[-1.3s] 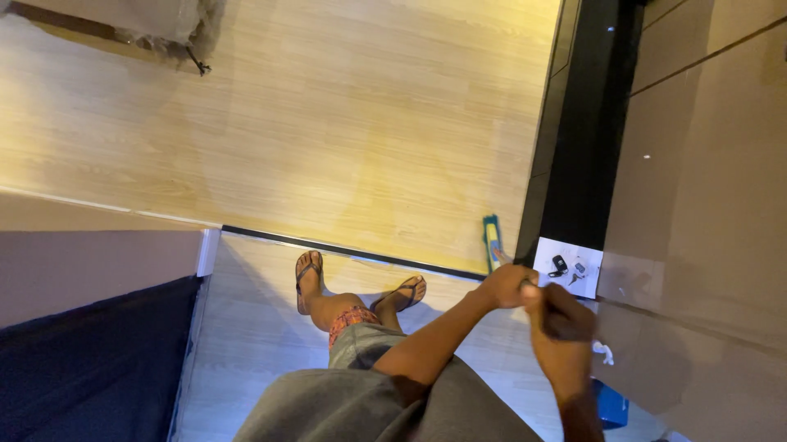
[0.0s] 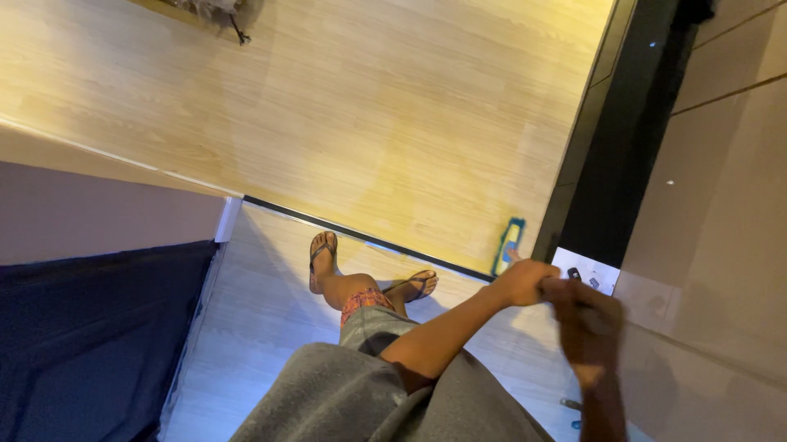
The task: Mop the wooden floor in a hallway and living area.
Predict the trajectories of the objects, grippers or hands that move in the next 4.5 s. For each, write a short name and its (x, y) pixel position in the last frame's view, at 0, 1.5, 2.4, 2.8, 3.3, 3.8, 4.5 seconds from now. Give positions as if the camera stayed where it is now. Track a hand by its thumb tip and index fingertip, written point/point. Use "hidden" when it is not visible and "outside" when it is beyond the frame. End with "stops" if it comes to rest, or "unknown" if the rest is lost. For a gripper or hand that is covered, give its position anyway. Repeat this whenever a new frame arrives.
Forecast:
broom with teal and yellow head and wooden handle: (515, 260) (537, 239) (339, 179) (444, 147) (513, 177) (447, 145) (155, 70)
left hand: (553, 295)/(545, 286) (528, 270)/(526, 265) (395, 224)/(398, 220) (448, 222)/(457, 200) (500, 225)/(508, 179) (506, 181)/(513, 142) (248, 98)/(246, 93)
right hand: (557, 282)/(549, 290) (504, 257)/(506, 257) (380, 194)/(373, 229) (386, 178)/(394, 192) (494, 190)/(502, 213) (540, 119)/(539, 149) (122, 1)/(138, 50)

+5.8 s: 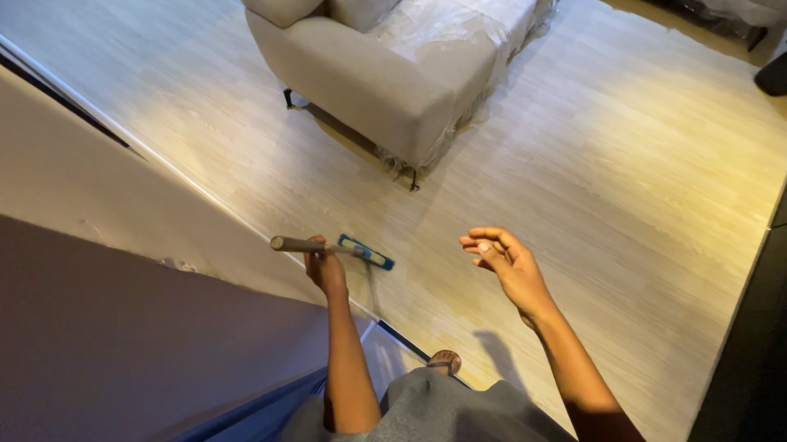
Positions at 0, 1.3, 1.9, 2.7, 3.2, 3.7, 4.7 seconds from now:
broom with teal and yellow head and wooden handle: (332, 249) (325, 246) (314, 249) (342, 248) stops
left hand: (328, 248)/(323, 241) (303, 231)/(304, 234) (310, 243)/(297, 249) (495, 258)/(498, 269) (495, 248)/(521, 259) (578, 334)/(582, 368) outside
right hand: (480, 246)/(469, 234) (500, 252)/(484, 250) (525, 252)/(507, 250) outside/(764, 381) outside outside outside

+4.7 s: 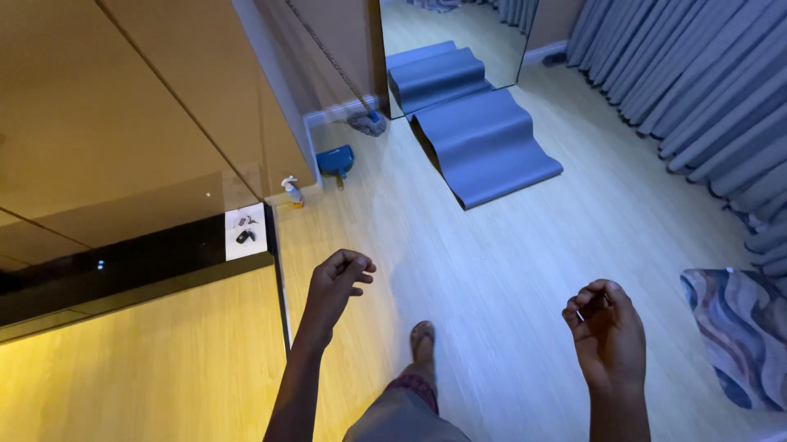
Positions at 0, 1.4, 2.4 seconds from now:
left hand: (359, 258)/(366, 265) (374, 38)/(379, 42) (283, 9)/(282, 11)
right hand: (612, 282)/(596, 291) (528, 10)/(527, 18) outside

